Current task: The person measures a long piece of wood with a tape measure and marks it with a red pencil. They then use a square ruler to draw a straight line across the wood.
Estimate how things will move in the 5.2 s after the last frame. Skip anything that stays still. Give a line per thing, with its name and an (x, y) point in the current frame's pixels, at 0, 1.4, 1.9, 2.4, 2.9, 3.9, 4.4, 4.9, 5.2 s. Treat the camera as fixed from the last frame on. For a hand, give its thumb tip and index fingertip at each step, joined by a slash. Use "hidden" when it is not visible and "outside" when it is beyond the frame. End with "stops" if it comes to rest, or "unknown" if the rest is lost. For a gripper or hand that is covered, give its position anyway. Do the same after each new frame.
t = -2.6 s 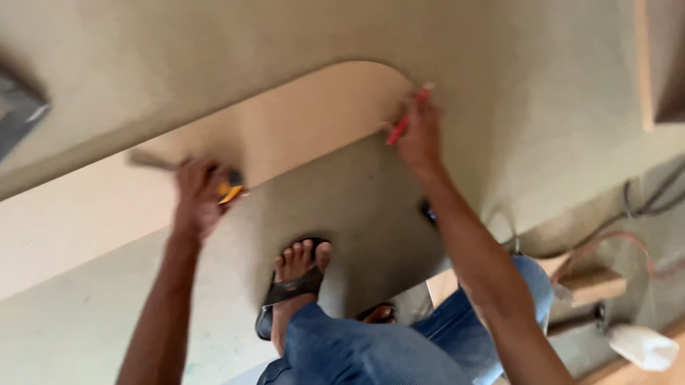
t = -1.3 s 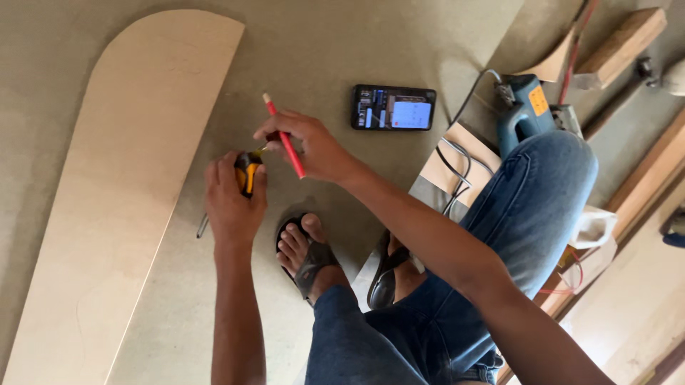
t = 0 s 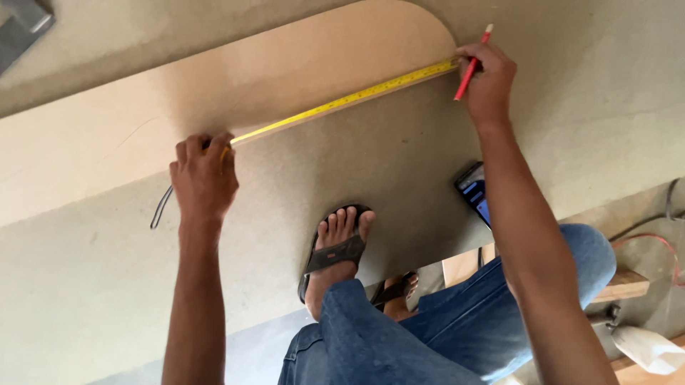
yellow and black tape measure: (219, 151) (219, 151) (221, 151) (232, 150) stops
red pencil: (473, 63) (485, 59) (320, 70) (333, 74) (409, 45) (400, 115) stops
long wooden board with a rounded corner: (227, 103) (227, 103) (232, 97) (243, 97) (269, 93) (278, 87) stops
left hand: (233, 151)/(230, 136) (232, 151)/(231, 139) (233, 152)/(231, 139) (244, 154)/(242, 139) (256, 151)/(254, 134) stops
right hand: (465, 61)/(463, 51) (469, 53)/(475, 47) (325, 131)/(307, 58) (334, 122)/(314, 51) (395, 101)/(392, 26) (371, 115)/(370, 110) stops

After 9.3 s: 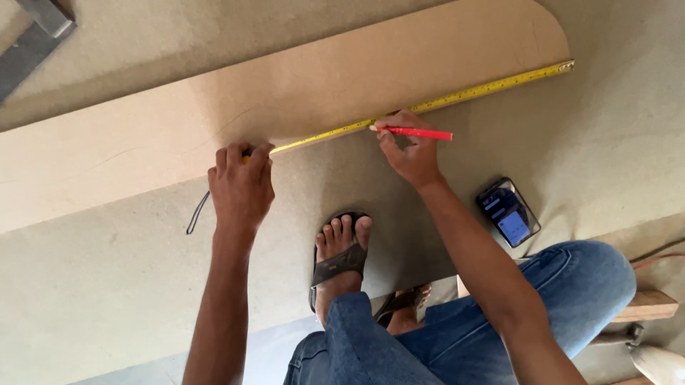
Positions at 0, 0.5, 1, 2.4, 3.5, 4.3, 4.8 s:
red pencil: (413, 133) (412, 134) (411, 133) (438, 116) (415, 133) (378, 174) (385, 168)
right hand: (384, 132)/(381, 129) (382, 133)/(380, 131) (383, 132)/(380, 129) (407, 116)/(401, 114) (385, 131)/(382, 130) (368, 167)/(372, 153) (374, 165)/(377, 153)

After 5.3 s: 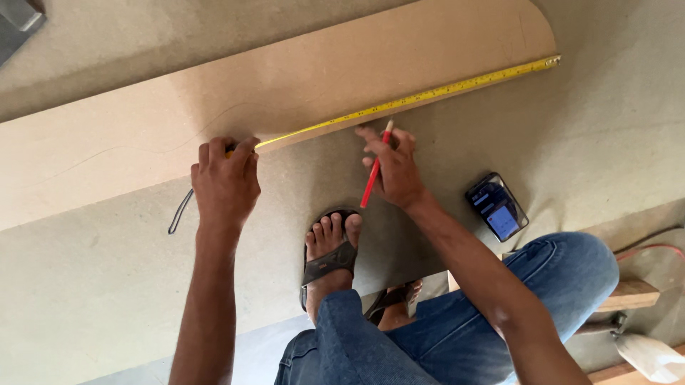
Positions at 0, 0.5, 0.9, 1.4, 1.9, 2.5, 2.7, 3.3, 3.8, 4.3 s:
red pencil: (377, 165) (379, 166) (376, 168) (379, 165) (371, 170) (402, 137) (401, 128) stops
right hand: (364, 158)/(367, 145) (365, 158)/(367, 151) (365, 159)/(362, 147) (368, 156)/(370, 150) (361, 162)/(365, 157) (381, 130)/(368, 120) (375, 119)/(367, 120) (371, 125)/(365, 120) stops

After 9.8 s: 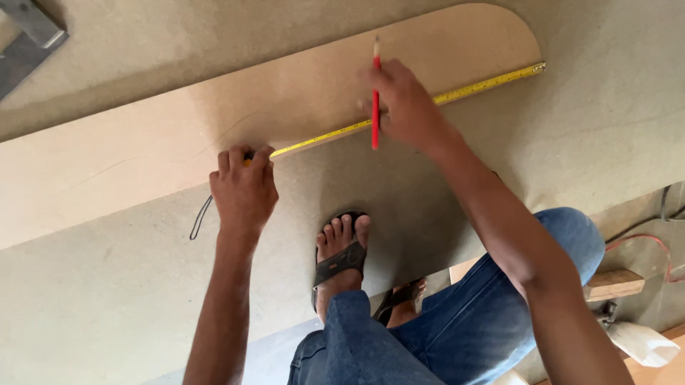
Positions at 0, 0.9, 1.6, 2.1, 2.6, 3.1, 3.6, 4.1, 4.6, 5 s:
yellow and black tape measure: (252, 159) (197, 175) (178, 179) (177, 182) (213, 175) (277, 153) (321, 148) (236, 174) stops
red pencil: (376, 94) (410, 114) (442, 94) (355, 56) (399, 57) (455, 99) (428, 117) (448, 105) (443, 111) (444, 110)
long wooden board with a rounded corner: (285, 107) (285, 107) (285, 107) (269, 107) (298, 109) (324, 102) stops
left hand: (271, 164)/(271, 149) (217, 173)/(212, 168) (199, 171)/(193, 170) (198, 175)/(191, 173) (234, 171)/(228, 169) (295, 150)/(290, 150) (337, 147)/(332, 145) (249, 173)/(243, 173) stops
right hand: (367, 104)/(365, 75) (400, 110)/(398, 105) (423, 95)/(429, 79) (325, 76)/(351, 29) (370, 69)/(396, 37) (444, 99)/(441, 85) (406, 129)/(406, 122) (424, 114)/(425, 109) (417, 120)/(420, 112) (417, 120)/(420, 113)

